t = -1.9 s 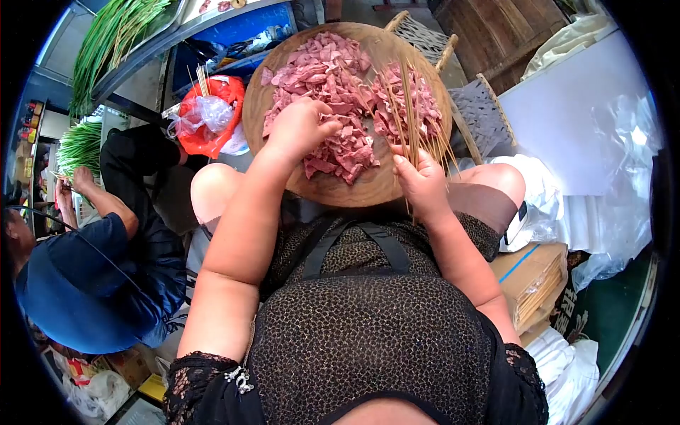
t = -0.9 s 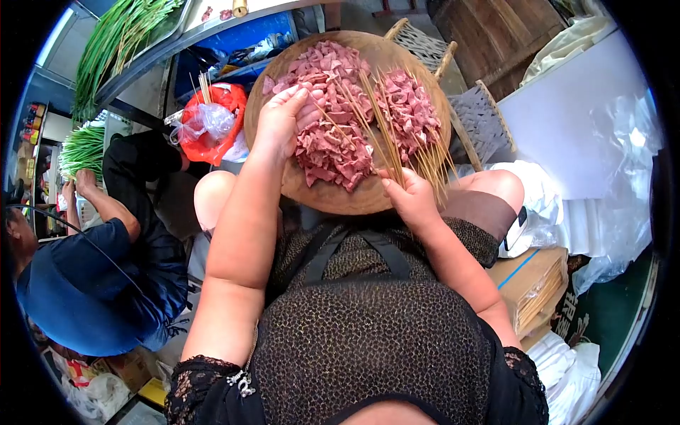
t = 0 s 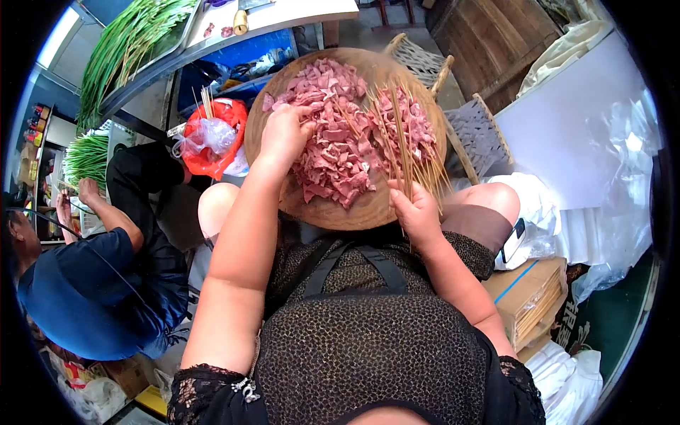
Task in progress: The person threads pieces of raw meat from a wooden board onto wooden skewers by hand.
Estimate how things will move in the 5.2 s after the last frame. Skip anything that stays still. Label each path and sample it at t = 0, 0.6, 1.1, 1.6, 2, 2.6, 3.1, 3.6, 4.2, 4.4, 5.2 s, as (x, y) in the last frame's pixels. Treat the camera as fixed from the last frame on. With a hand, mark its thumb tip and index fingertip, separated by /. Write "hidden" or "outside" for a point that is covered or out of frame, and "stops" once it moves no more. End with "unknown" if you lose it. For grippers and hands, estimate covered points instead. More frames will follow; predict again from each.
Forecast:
bunch of wooden skewers: (403, 152) (387, 156) (391, 158) (391, 155) (390, 155) (392, 150) (404, 150) (400, 151) (369, 152) (387, 149) (389, 157)
piece of raw meat with fat: (312, 114) (314, 109) (314, 106) (317, 107) (319, 109) (341, 124) (350, 126) (352, 127) (342, 148) (362, 151) hidden
left hand: (312, 121)/(311, 114) (307, 110)/(316, 109) (308, 108)/(317, 106) (313, 110)/(322, 107) (316, 111)/(325, 109) (339, 128)/(347, 126) (316, 112)/(326, 113) (332, 120)/(349, 124) (338, 133)/(341, 142) (347, 132)/(357, 129) (304, 114)/(305, 112)
right hand: (393, 191)/(390, 183) (384, 201)/(380, 192) (387, 202)/(383, 193) (388, 199)/(384, 191) (388, 199)/(383, 191) (385, 189)/(380, 182) (392, 187)/(388, 179) (386, 190)/(383, 180) (363, 191)/(359, 182) (376, 184)/(372, 176) (382, 201)/(378, 193)

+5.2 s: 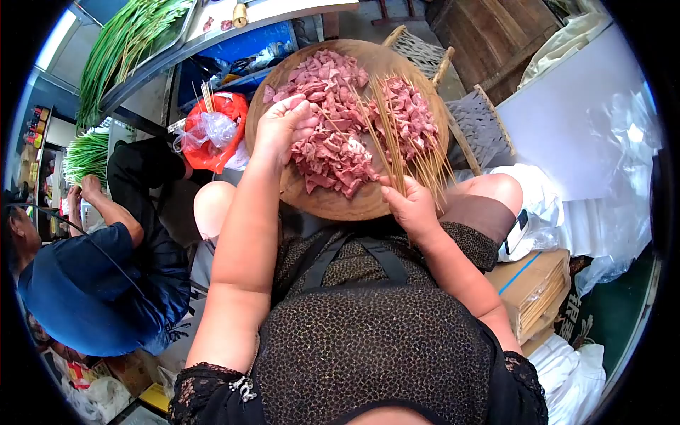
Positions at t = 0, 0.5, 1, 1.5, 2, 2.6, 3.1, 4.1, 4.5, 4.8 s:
bunch of wooden skewers: (391, 146) (389, 147) (396, 146) (398, 144) (419, 138) (416, 137) (419, 139) (408, 141) (404, 145) (397, 147)
piece of raw meat: (309, 102) (310, 102) (319, 106) (333, 111) hidden hidden hidden hidden hidden hidden
left hand: (305, 103)/(306, 102) (305, 101)/(314, 100) (315, 104)/(323, 103) (323, 107)/(335, 112) (327, 108)/(327, 105) (326, 106)/(325, 108) (313, 110)/(311, 97) (317, 107)/(316, 93) (318, 119)/(316, 91) (316, 106)/(314, 90)
right hand: (385, 189)/(381, 181) (386, 192)/(382, 183) (394, 189)/(389, 182) (393, 188)/(388, 180) (406, 179)/(402, 171) (404, 177)/(401, 170) (407, 178)/(405, 172) (399, 184)/(395, 177) (397, 186)/(394, 179) (391, 189)/(387, 182)

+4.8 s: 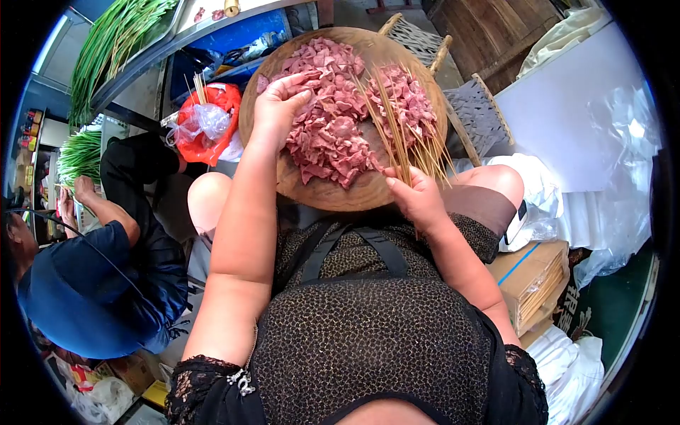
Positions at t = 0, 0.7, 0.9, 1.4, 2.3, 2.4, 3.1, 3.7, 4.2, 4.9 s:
bunch of wooden skewers: (395, 136) (392, 138) (394, 138) (402, 138) (388, 134) (386, 133) (450, 120) (395, 168) (387, 134) (396, 139)
piece of raw meat: (310, 85) (311, 85) (312, 86) (325, 103) (325, 92) (325, 90) hidden hidden hidden hidden
piece of raw meat with fat: hidden hidden hidden hidden hidden hidden (329, 107) (333, 119) (314, 91) (323, 98)
left hand: (310, 94)/(308, 78) (309, 91)/(304, 75) (311, 92)/(307, 78) (319, 100)/(320, 84) (315, 87)/(327, 85) (314, 87)/(328, 85) (324, 105)/(326, 100) (326, 120)/(328, 116) (309, 95)/(315, 90) (318, 95)/(322, 87)
right hand: (389, 179)/(386, 171) (387, 182)/(383, 175) (389, 182)/(385, 175) (397, 182)/(393, 174) (383, 172)/(378, 166) (382, 174)/(377, 169) (455, 153)/(453, 147) (409, 213)/(399, 221) (391, 178)/(384, 176) (400, 188)/(393, 179)

